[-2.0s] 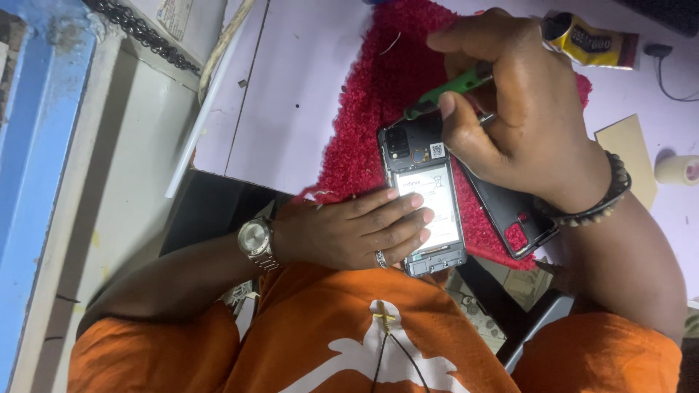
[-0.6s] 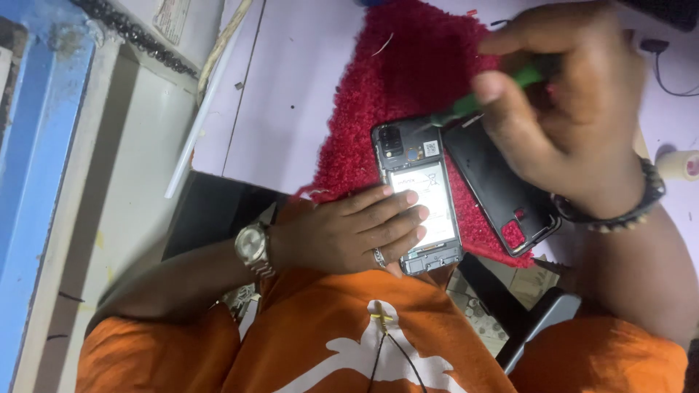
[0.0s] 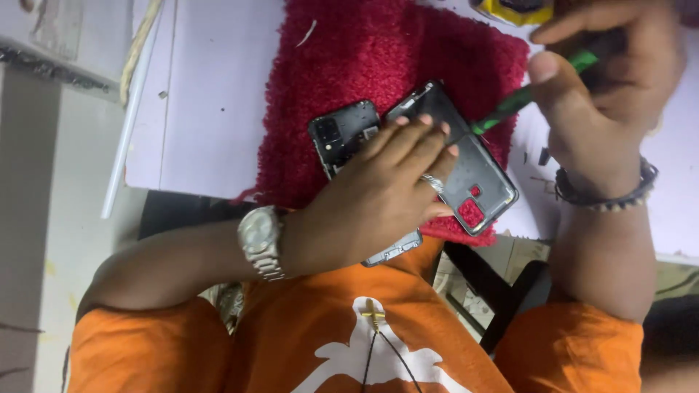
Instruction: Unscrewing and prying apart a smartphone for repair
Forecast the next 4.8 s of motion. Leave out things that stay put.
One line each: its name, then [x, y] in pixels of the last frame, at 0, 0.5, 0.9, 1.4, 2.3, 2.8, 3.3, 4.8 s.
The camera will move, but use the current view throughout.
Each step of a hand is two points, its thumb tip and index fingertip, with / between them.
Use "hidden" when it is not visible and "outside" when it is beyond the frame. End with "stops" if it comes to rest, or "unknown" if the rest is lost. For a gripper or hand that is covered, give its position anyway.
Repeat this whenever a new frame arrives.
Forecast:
opened smartphone: [360, 180] [362, 175] [365, 183] [326, 171] [328, 165] stops
green and black screwdriver: [524, 96] [489, 71] [470, 78] [494, 73] [464, 169] [495, 122] [468, 117] [563, 129]
black motherboard cover plate: [347, 131] [349, 129] [360, 136] [387, 166] stops
small round fingerprint sensor: [352, 144] [355, 143] [364, 147] [376, 170] stops
left hand: [450, 213]/[453, 149] [434, 284]/[444, 187] [373, 265]/[396, 243] [299, 196]/[305, 203] [355, 233]/[350, 195] [350, 230]/[350, 195] [345, 227]/[350, 194] [339, 215]/[347, 195]
right hand: [540, 53]/[555, 35] [518, 38]/[544, 20] [495, 50]/[519, 32] [524, 45]/[556, 26] [473, 154]/[467, 144] [526, 93]/[537, 76] [487, 105]/[502, 77] [584, 113]/[541, 109]

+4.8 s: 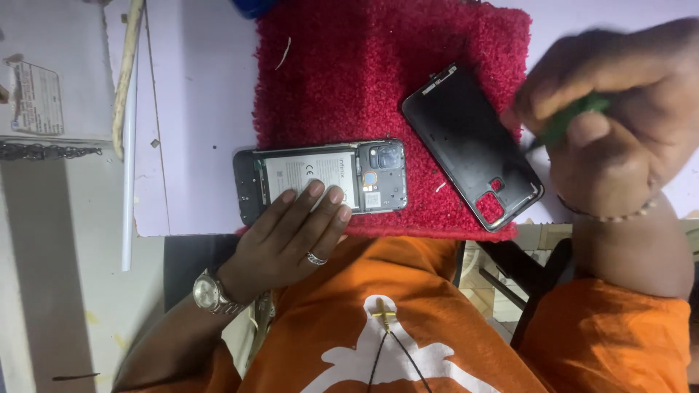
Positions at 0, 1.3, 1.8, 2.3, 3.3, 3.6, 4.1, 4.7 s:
green and black screwdriver: [562, 122] hidden hidden hidden [403, 180] [424, 171] [418, 191] [423, 148]
small round fingerprint sensor: [370, 178] [369, 180] [368, 179] [373, 179] [369, 183] [376, 180] [376, 186] [375, 193]
left hand: [342, 229]/[346, 212] [342, 212]/[345, 211] [353, 240]/[347, 210] [370, 219]/[368, 210] [356, 219]/[365, 210] [347, 205]/[367, 211] [375, 248]/[360, 202] [380, 239]/[367, 195]
right hand: [583, 106]/[535, 100] [395, 211]/[385, 143] [390, 208]/[381, 145] [490, 126]/[473, 115] [378, 195]/[372, 175] [392, 198]/[377, 168] [390, 213]/[376, 199] [446, 138]/[468, 120]

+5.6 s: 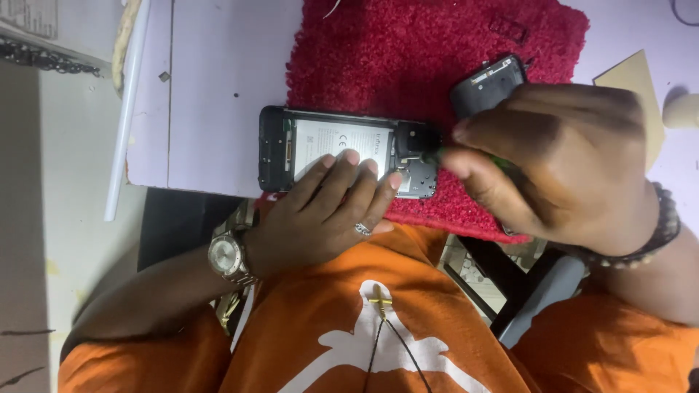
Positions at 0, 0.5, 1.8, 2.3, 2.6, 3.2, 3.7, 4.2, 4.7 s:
green and black screwdriver: [491, 158] [481, 141] [491, 143] [493, 154] [485, 144] [472, 142] [526, 133] [498, 95] [489, 89]
black motherboard cover plate: [416, 162] [415, 170] [430, 175] [426, 171] [425, 169] [421, 160] [426, 159] [432, 169] [427, 168]
small round fingerprint sensor: [403, 175] [402, 172] hidden hidden hidden [402, 174] [401, 162] stops
left hand: [392, 214]/[396, 178] [392, 230]/[391, 181] [392, 230]/[393, 181] [391, 226]/[383, 186] [401, 243]/[389, 171] [409, 219]/[399, 183] [409, 213]/[400, 181] [411, 230]/[397, 171] [410, 217]/[400, 182]
right hand: [444, 165]/[461, 143] [441, 167]/[474, 90] [460, 158]/[464, 122] [459, 162]/[469, 148] [485, 152]/[488, 138] [477, 134]/[485, 128] [555, 113]/[580, 86] [536, 55]/[544, 38] [526, 52]/[530, 27]

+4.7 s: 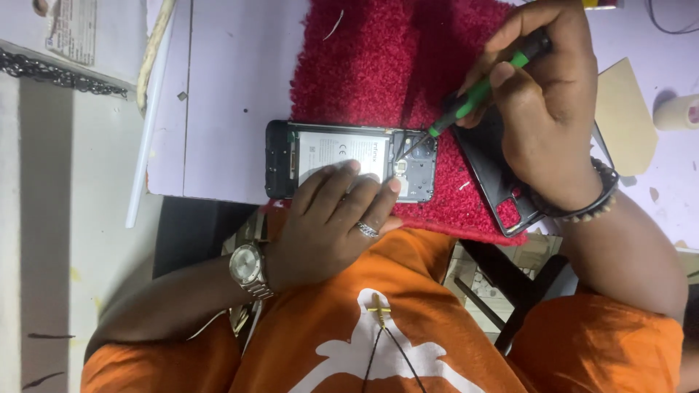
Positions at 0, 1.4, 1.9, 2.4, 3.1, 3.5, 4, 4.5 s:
opened smartphone: [351, 162] [348, 165] [348, 165] [348, 165] [362, 181] [358, 162] stops
green and black screwdriver: [473, 98] hidden hidden [574, 78] [605, 118] [568, 133] [585, 148] [484, 147]
black motherboard cover plate: [414, 167] [441, 177] [441, 177] [441, 177] [444, 184] [434, 162] [423, 160] [421, 162]
left hand: [407, 220]/[396, 186] [479, 210]/[503, 178] [523, 219]/[534, 149] [413, 233]/[393, 140] [385, 195]/[377, 144] [393, 210]/[384, 125] [388, 213]/[379, 131] [356, 159]/[388, 132]

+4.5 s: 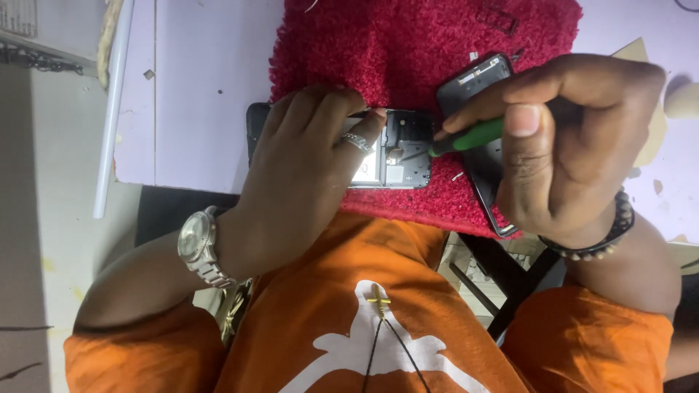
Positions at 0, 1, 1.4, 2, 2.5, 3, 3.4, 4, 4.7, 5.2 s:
green and black screwdriver: [481, 134] [475, 110] [474, 102] hidden hidden hidden hidden hidden hidden hidden
black motherboard cover plate: [408, 150] [401, 149] [408, 149] [404, 153] [394, 159] [391, 159] [398, 154] [406, 164] [550, 48] [515, 49]
small round fingerprint sensor: [394, 154] [392, 150] [391, 144] [373, 111] [357, 82] stops
left hand: [343, 143]/[377, 114] [342, 145]/[373, 115] [345, 143]/[378, 112] [362, 111]/[365, 108] [328, 161]/[353, 104] [328, 164]/[349, 106] [329, 174]/[350, 107] [335, 179]/[352, 106] [356, 154]/[374, 96] [347, 142]/[376, 120]
right hand: [521, 101]/[478, 114] [428, 217]/[431, 225] [516, 38]/[526, 35] [425, 154]/[427, 126] [394, 191]/[390, 125] [397, 189]/[388, 135] [400, 176]/[390, 135] [393, 219]/[422, 168] [561, 56]/[567, 65] [492, 80]/[527, 61]

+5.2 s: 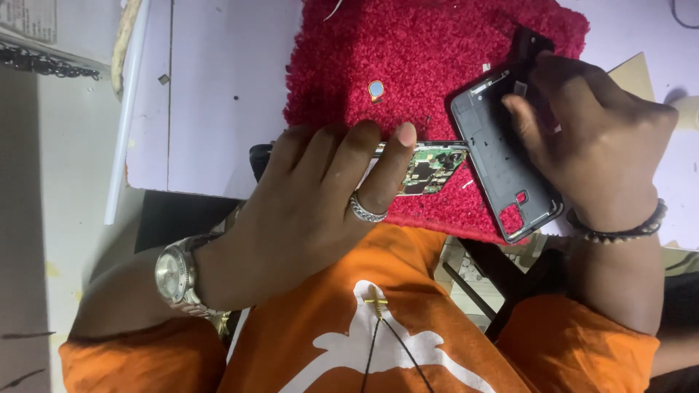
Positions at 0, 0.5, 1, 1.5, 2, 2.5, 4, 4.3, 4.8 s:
left hand: [368, 152]/[404, 134] [372, 154]/[407, 140] [409, 185]/[406, 138] [408, 177]/[410, 138] [407, 182]/[407, 136] [413, 195]/[407, 136] [362, 177]/[406, 176] [367, 175]/[409, 167] [388, 186]/[404, 164]
right hand: [506, 91]/[540, 73] [523, 112]/[530, 100] [435, 165]/[439, 148] [433, 157]/[442, 154] [432, 157]/[440, 151] [429, 156]/[441, 151] [425, 160]/[450, 159] [424, 158]/[446, 159] [430, 166]/[449, 169]

